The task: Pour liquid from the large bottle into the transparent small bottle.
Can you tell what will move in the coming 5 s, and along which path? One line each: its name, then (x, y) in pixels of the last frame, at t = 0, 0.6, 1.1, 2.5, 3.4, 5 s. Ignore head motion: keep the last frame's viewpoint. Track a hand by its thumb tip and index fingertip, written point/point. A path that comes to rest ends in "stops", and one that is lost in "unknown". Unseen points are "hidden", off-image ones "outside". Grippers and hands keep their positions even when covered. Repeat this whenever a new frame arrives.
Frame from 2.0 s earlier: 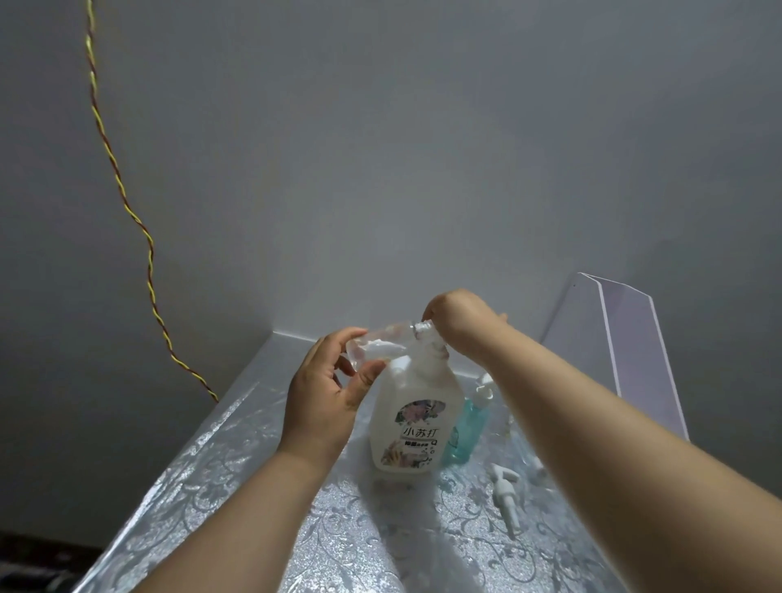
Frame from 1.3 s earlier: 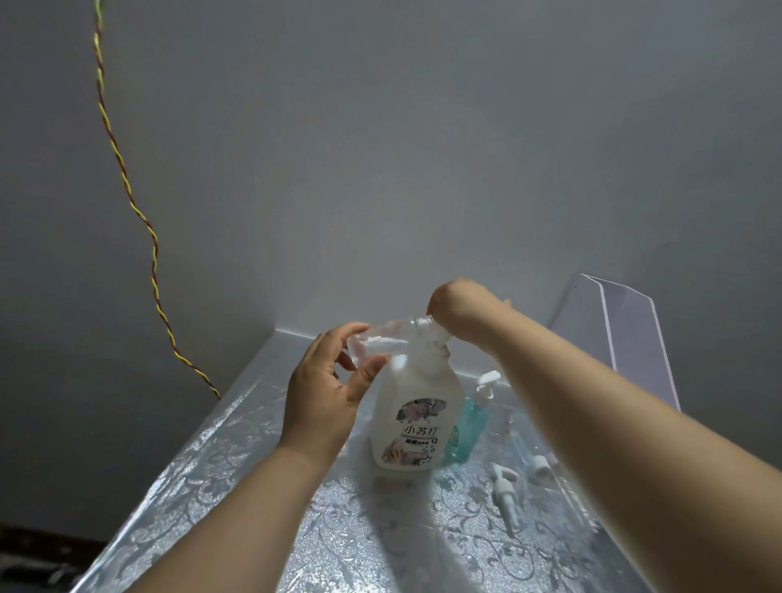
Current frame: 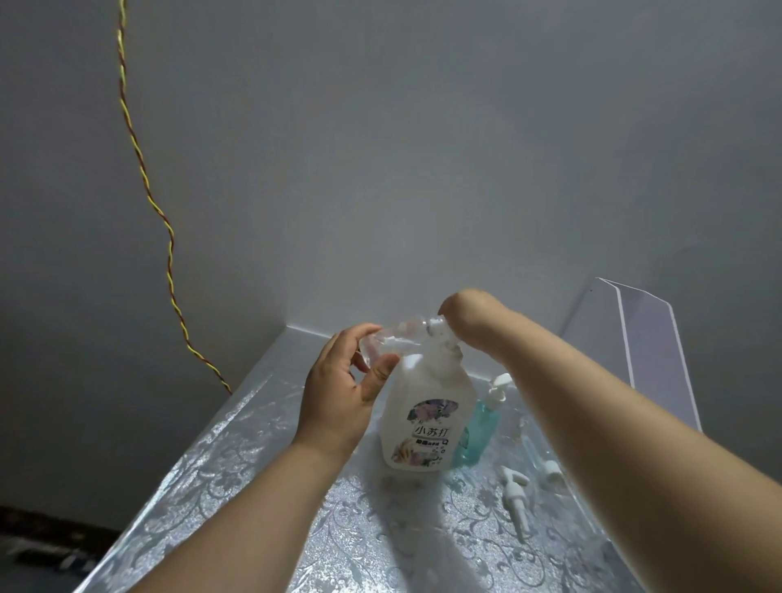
left hand: (397, 352)/(381, 327) (396, 352)/(381, 325) (398, 356)/(382, 319) (399, 358)/(372, 306) (395, 362)/(369, 310) (396, 360)/(383, 329)
right hand: (451, 322)/(454, 322) (456, 312)/(453, 315) (460, 318)/(455, 322) (443, 318)/(446, 314) (435, 351)/(439, 336) (429, 348)/(450, 327)

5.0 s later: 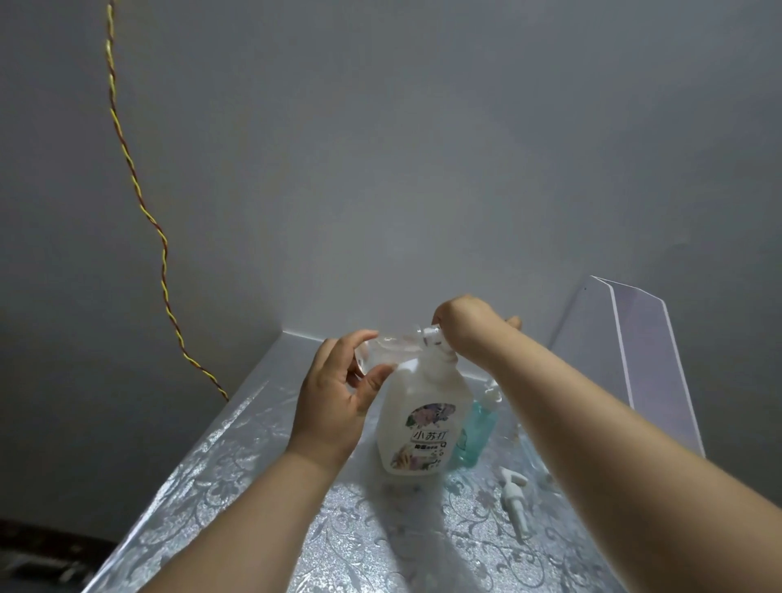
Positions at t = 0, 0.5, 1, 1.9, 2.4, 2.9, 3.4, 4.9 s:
right hand: (425, 350)/(446, 329) (446, 322)/(441, 322) (448, 320)/(441, 324) (444, 320)/(440, 322) (444, 325)/(438, 326) (446, 327)/(438, 329) (425, 345)/(446, 349) (436, 323)/(439, 320)

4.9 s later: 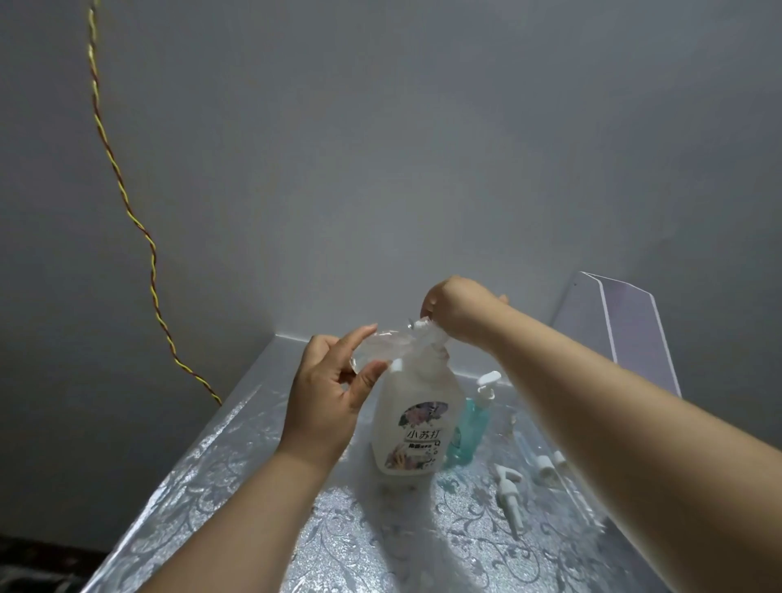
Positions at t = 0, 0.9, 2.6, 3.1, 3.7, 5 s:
left hand: (384, 360)/(375, 323) (381, 363)/(374, 327) (382, 364)/(370, 329) (382, 363)/(370, 334) stops

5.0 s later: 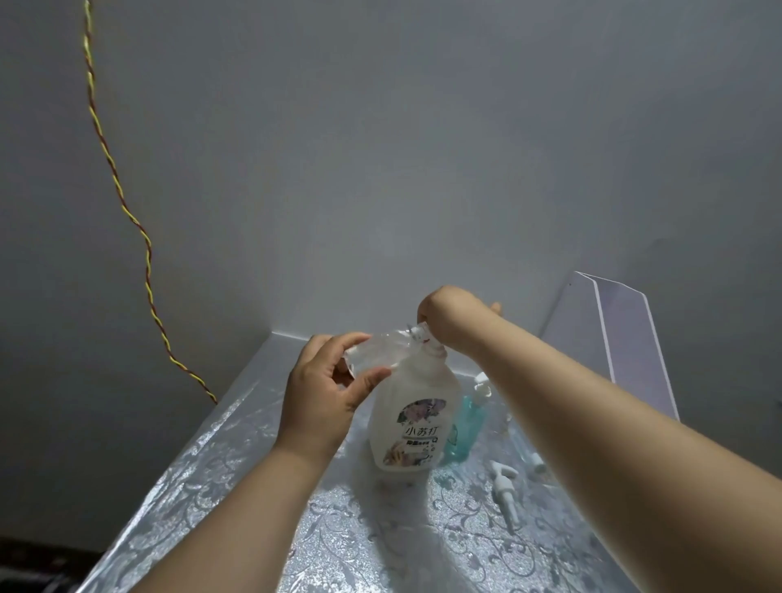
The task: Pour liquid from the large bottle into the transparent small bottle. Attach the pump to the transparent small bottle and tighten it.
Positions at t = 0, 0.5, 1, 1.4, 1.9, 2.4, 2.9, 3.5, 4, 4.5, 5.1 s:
small transparent bottle: (381, 351) (383, 353) (381, 355) (381, 351) (382, 355) (382, 353) (379, 347) (369, 334) (410, 333) (468, 429) (468, 435)
small white pump cap: (503, 488) (503, 488) (503, 488) (503, 488) (503, 488) (503, 488) (503, 488) (503, 488) (503, 488) (503, 488) (533, 374)
left hand: (388, 366)/(372, 337) (391, 368)/(373, 339) (393, 370)/(373, 342) (395, 368)/(374, 342) (393, 369)/(374, 342) (393, 370)/(375, 345) (382, 361)/(368, 341) (373, 353)/(358, 333) (422, 355)/(398, 338) (487, 456)/(468, 427) (484, 465)/(465, 430)
right hand: (422, 346)/(431, 329) (427, 346)/(437, 344) (422, 341)/(436, 338) (425, 327)/(441, 329) (429, 330)/(441, 333) (444, 322)/(434, 321) (444, 310)/(439, 317) (462, 291)/(449, 293) (518, 352)/(514, 354) (493, 457)/(522, 472) (530, 375)/(523, 369)

